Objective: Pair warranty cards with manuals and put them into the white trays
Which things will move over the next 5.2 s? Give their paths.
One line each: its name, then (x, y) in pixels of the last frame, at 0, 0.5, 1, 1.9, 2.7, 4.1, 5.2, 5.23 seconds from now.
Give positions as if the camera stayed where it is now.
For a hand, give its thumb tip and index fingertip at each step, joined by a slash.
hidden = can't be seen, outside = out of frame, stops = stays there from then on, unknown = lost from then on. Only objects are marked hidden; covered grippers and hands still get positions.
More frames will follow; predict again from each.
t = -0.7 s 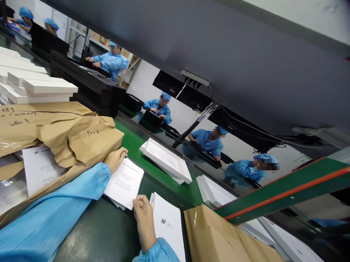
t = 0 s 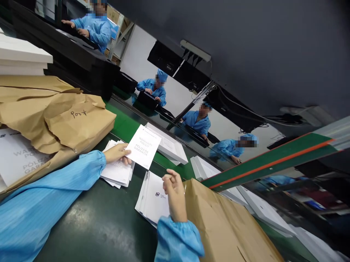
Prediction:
white warranty card: (143, 146) (142, 143) (139, 144) (145, 136) (145, 138) (141, 147) stops
white manual booklet: (156, 199) (159, 200) (175, 170) (148, 155) (148, 157) (156, 156) stops
left hand: (134, 151)/(135, 151) (132, 150)/(133, 150) (132, 150)/(134, 148) (138, 154)/(138, 144) (139, 155)/(139, 144) (140, 160)/(141, 155) stops
right hand: (166, 177)/(166, 172) (173, 212)/(175, 219) (189, 179)/(190, 178) (154, 167)/(152, 165) (150, 170)/(147, 172) (158, 167)/(156, 162) (154, 168)/(152, 168) (155, 168)/(152, 167)

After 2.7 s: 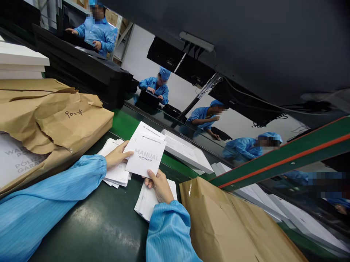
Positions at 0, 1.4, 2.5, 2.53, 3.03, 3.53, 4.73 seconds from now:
white warranty card: (143, 135) (139, 145) (137, 144) (137, 144) (136, 144) (144, 143) (144, 128)
white manual booklet: (146, 154) (149, 151) (143, 151) (143, 151) (144, 152) (152, 150) hidden
left hand: (135, 153)/(137, 141) (137, 158)/(139, 153) (137, 156)/(139, 151) (137, 156)/(139, 151) (137, 156)/(139, 151) (140, 153)/(143, 152) (152, 188)/(168, 188)
right hand: (149, 169)/(146, 171) (158, 166)/(156, 161) (154, 167)/(151, 166) (154, 167)/(151, 166) (153, 166)/(151, 166) (158, 165)/(160, 159) (176, 178)/(166, 164)

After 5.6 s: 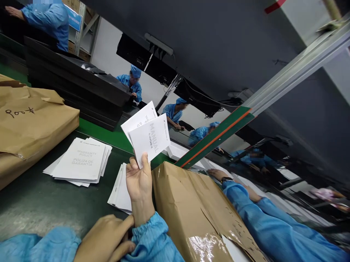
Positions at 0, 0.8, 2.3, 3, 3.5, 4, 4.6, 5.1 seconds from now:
white warranty card: (137, 121) (122, 129) (113, 139) stops
white manual booklet: (150, 140) (142, 137) (128, 146) stops
right hand: (147, 152)/(148, 147) (139, 152)/(140, 146) (128, 157)/(125, 159) stops

